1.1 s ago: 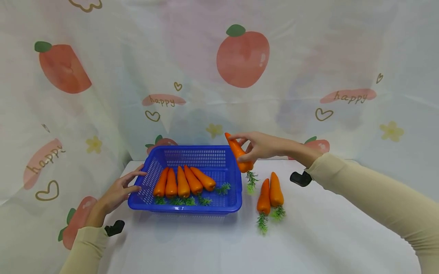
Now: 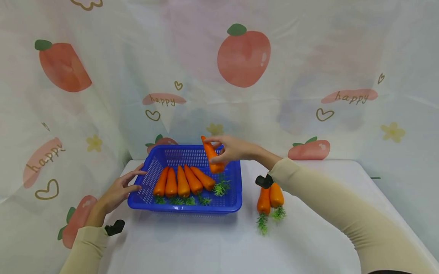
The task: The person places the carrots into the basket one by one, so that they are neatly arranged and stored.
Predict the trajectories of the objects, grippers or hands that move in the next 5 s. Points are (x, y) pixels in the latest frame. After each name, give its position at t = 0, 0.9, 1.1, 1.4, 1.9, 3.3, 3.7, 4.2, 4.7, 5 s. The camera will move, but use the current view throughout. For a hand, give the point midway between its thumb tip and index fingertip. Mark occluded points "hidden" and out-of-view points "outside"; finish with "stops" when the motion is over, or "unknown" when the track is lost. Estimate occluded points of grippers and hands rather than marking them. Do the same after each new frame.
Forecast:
orange toy carrot: (213, 156) (178, 168) (171, 171) (167, 173) (165, 176) stops
right hand: (214, 151) (180, 162) (175, 165) (171, 166) (169, 170) (173, 171) (185, 166) (219, 161) (257, 164) (267, 169)

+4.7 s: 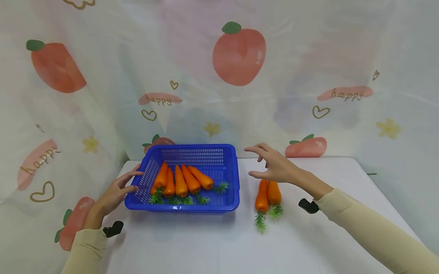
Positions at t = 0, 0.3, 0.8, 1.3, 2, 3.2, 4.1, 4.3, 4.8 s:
light orange toy carrot: (274, 190) (274, 190) (274, 190) (273, 189) (272, 188) (277, 186) (285, 164) (282, 164) (260, 165)
right hand: (254, 162) (264, 167) (273, 176) (276, 181) (275, 182) (278, 177) (283, 153) (281, 152) (260, 153)

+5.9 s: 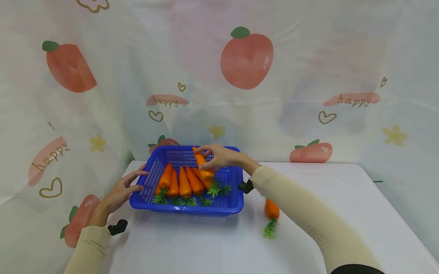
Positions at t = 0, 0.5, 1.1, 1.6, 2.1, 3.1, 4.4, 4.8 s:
light orange toy carrot: (203, 165) (186, 171) (179, 177) stops
right hand: (205, 160) (188, 167) (181, 172) (180, 173) (179, 173) (182, 171) (239, 171) (261, 176)

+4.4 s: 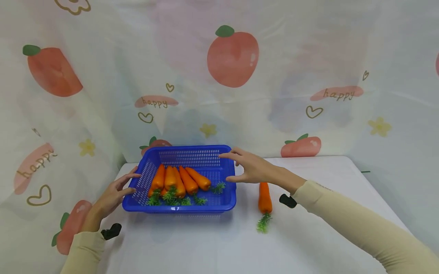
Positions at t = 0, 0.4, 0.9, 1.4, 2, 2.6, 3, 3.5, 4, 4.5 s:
orange toy carrot: (265, 197) (265, 197) (265, 197) (265, 197) (263, 195) (263, 194) (263, 194) (263, 194) (263, 188) (261, 179)
right hand: (231, 169) (252, 173) (263, 180) (267, 186) (267, 189) (267, 190) (267, 190) (267, 190) (267, 185) (265, 178)

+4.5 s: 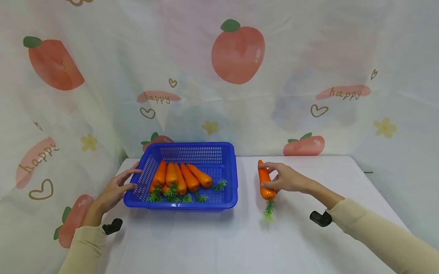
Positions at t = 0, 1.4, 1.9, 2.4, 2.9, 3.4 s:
orange toy carrot: (265, 181) (242, 158) (216, 157) (198, 157) (186, 164) (184, 171)
right hand: (267, 177) (245, 154) (218, 151) (199, 153) (189, 159) (185, 165)

